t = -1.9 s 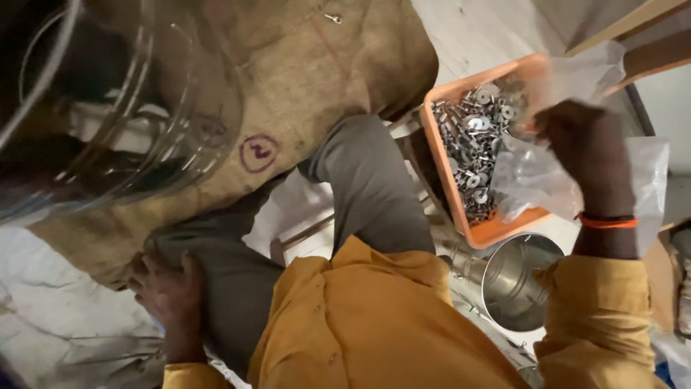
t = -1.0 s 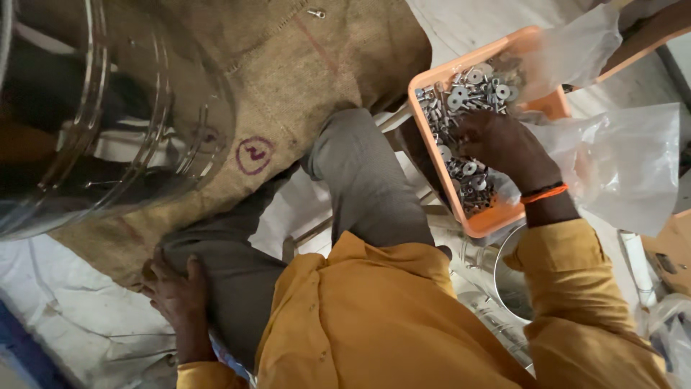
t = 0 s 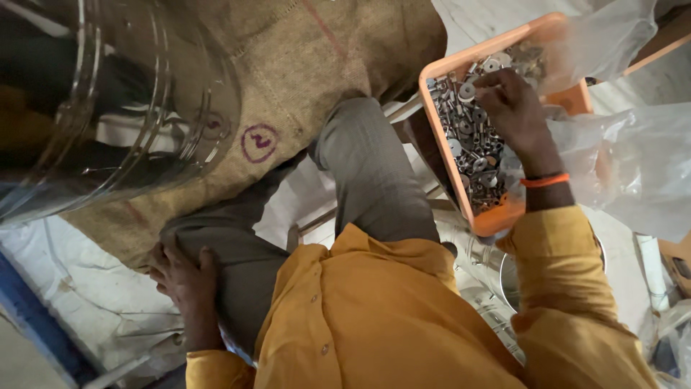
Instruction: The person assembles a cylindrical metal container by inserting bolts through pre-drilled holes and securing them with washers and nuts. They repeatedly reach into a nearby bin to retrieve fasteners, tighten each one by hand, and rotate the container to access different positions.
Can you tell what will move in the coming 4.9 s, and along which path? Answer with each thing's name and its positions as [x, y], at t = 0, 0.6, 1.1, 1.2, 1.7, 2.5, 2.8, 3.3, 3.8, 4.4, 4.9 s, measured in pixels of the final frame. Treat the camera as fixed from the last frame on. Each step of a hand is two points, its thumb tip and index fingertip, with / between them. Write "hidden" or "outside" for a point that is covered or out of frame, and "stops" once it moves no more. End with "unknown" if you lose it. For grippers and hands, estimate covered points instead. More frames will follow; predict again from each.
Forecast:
large steel cylinder shell: [103, 97] [103, 97] [103, 97] [103, 97] [103, 97] [103, 97] [103, 97] [34, 104] [102, 86] [112, 93] [112, 93]
flat metal washer: [466, 92] [485, 98] [493, 90] [394, 134] [266, 209] [252, 216] [272, 203] [299, 184] [318, 187] [326, 200] [302, 209]
small steel bolt: hidden hidden hidden hidden [277, 195] [263, 209] [266, 205] [297, 184] [318, 186] [318, 197] [300, 207]
left hand: [207, 250]/[168, 235] [206, 250]/[168, 238] [248, 227]/[246, 215] [285, 223]/[281, 208] [263, 217]/[271, 220] [252, 217]/[248, 217] [265, 217]/[257, 214] [1, 217]/outside [217, 184]/[195, 162] [321, 203]/[316, 191] [295, 205]/[301, 199]
right hand: [484, 92]/[481, 84] [496, 96]/[505, 95] [479, 105]/[481, 106] [405, 139]/[401, 134] [279, 209]/[271, 201] [277, 211]/[274, 202] [280, 204]/[279, 199] [310, 188]/[301, 181] [328, 189]/[321, 186] [336, 203]/[329, 198] [468, 123]/[456, 119]

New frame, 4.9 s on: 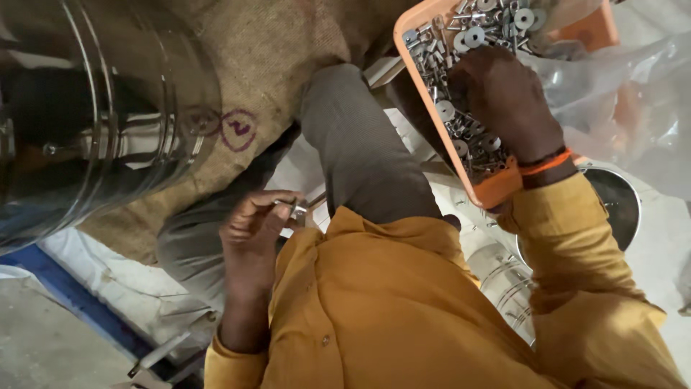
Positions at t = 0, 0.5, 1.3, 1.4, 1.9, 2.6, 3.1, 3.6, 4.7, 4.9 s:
large steel cylinder shell: [92, 113] [92, 113] [92, 113] [92, 113] [92, 113] [92, 113] outside outside outside outside
flat metal washer: [295, 207] [300, 208] [286, 208] [281, 203] [257, 205] [216, 207] hidden hidden hidden hidden
small steel bolt: [292, 206] [297, 206] [283, 208] [278, 202] [251, 206] [203, 212] hidden hidden hidden hidden
chrome eye lug nut: hidden hidden hidden hidden hidden hidden [116, 160] [107, 117] [145, 115] [146, 111]
left hand: [286, 206]/[291, 198] [292, 210]/[290, 199] [273, 208]/[274, 205] [269, 200]/[272, 201] [247, 196]/[254, 198] [197, 218]/[195, 213] outside outside [98, 89]/[101, 73] [106, 94]/[109, 75]
right hand: [473, 77]/[457, 74] [495, 49]/[493, 50] [470, 51]/[473, 47] [456, 59]/[459, 52] [267, 220]/[238, 198] [228, 204]/[222, 195] [131, 161]/[129, 151] [116, 120]/[116, 105] [152, 119]/[152, 111] [153, 115]/[156, 110]

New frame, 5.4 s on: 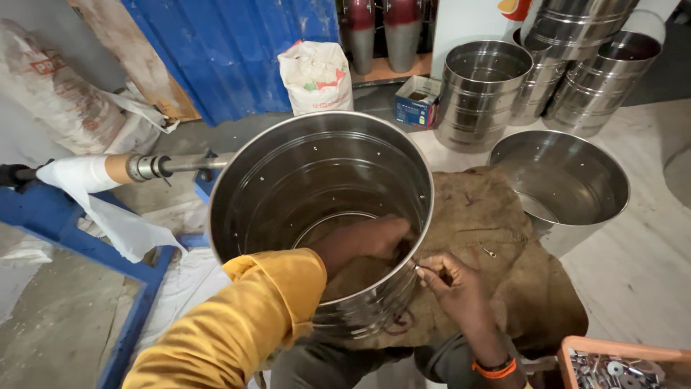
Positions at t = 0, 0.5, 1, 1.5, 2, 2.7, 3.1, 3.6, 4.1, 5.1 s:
left hand: [399, 256]/[410, 246] [396, 258]/[410, 246] [398, 262]/[409, 252] [401, 264]/[410, 251] [405, 260]/[409, 252] [409, 257]/[412, 247] [405, 260]/[410, 252] [404, 264]/[412, 254] [414, 258]/[419, 252] [412, 257]/[420, 248]
right hand: [421, 271]/[422, 267] [422, 273]/[422, 267] [423, 273]/[423, 268] [424, 273]/[423, 270] [430, 270]/[425, 264] [430, 264]/[426, 264] [426, 275]/[425, 261] [426, 261]/[431, 280] stops

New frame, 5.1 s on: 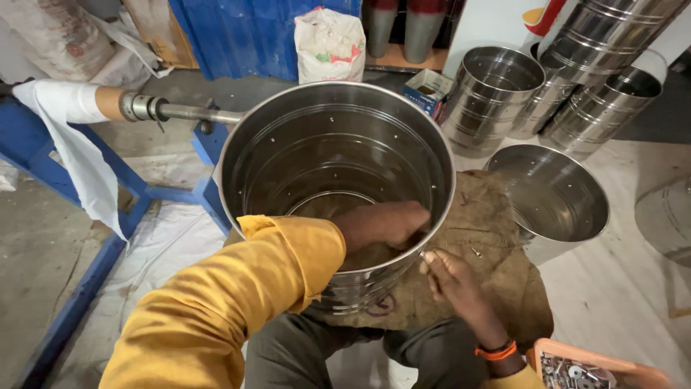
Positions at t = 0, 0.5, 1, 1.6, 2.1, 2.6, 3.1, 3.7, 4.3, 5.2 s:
right hand: [428, 257]/[428, 268] [423, 265]/[435, 264] [428, 262]/[433, 262] [430, 258]/[429, 259] [428, 258]/[431, 255] [427, 254]/[435, 252] [426, 257]/[435, 258] [432, 269]/[442, 260] [433, 266]/[445, 264] [440, 264]/[438, 256]

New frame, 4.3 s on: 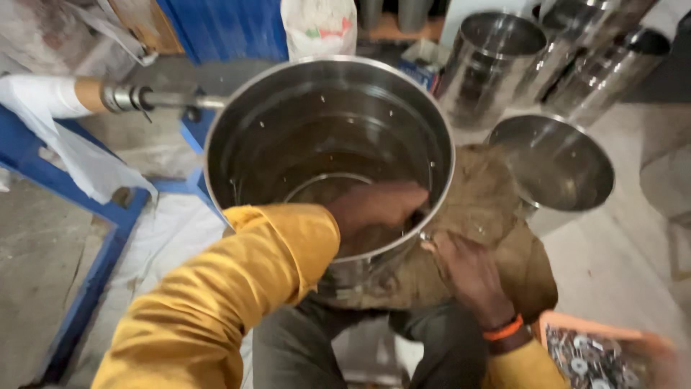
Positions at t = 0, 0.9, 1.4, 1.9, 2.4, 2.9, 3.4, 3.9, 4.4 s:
large steel cylinder shell: [329, 171] [329, 171] [329, 171] [329, 171] [329, 171] [329, 171] [329, 171] [339, 165] [384, 192]
chrome eye lug nut: [424, 238] [422, 231] [418, 233] [419, 237] [423, 233] [433, 232] [432, 234] [446, 234] [446, 234]
left hand: [417, 222]/[425, 211] [408, 226]/[418, 219] [398, 223]/[411, 217] [390, 228]/[410, 227] [396, 221]/[410, 222] [403, 223]/[419, 217] [405, 231]/[424, 220] [331, 272]/[325, 232] [375, 247]/[350, 233]
right hand: [428, 248]/[440, 246] [435, 247]/[432, 238] [419, 230]/[419, 247] [423, 250]/[422, 246] [426, 231]/[427, 251] [431, 246]/[442, 235] [429, 236]/[424, 250] [633, 346]/[617, 344] [689, 382]/[683, 381]

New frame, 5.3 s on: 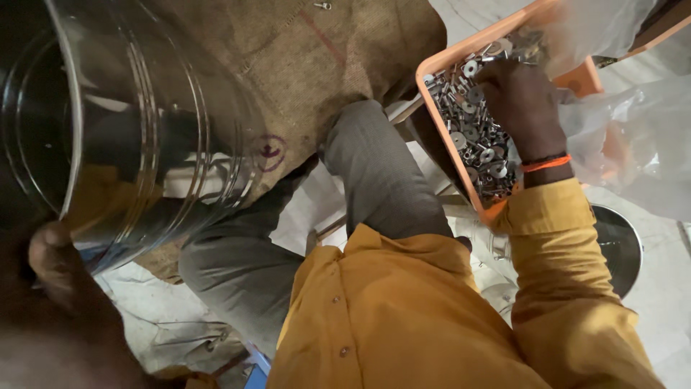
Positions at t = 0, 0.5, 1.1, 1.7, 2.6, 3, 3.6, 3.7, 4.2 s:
chrome eye lug nut: hidden hidden hidden [505, 84] [522, 79] [447, 164] [448, 111] [485, 84] hidden
small steel bolt: hidden hidden hidden hidden [480, 77] [398, 165] [325, 211] [314, 218] hidden
left hand: [56, 275]/[62, 257] [56, 276]/[57, 240] [70, 277]/[64, 241] [167, 281]/[158, 254] [280, 247]/[278, 233] [366, 209]/[370, 193] [317, 215]/[321, 212] [309, 217]/[318, 216] [318, 222]/[328, 231]
right hand: [483, 86]/[479, 81] [462, 73]/[453, 70] [502, 73]/[522, 67] [484, 87]/[490, 91] [486, 78]/[486, 78] [403, 171]/[403, 159] [440, 123]/[433, 108] [474, 94]/[465, 86] [479, 82]/[474, 69]

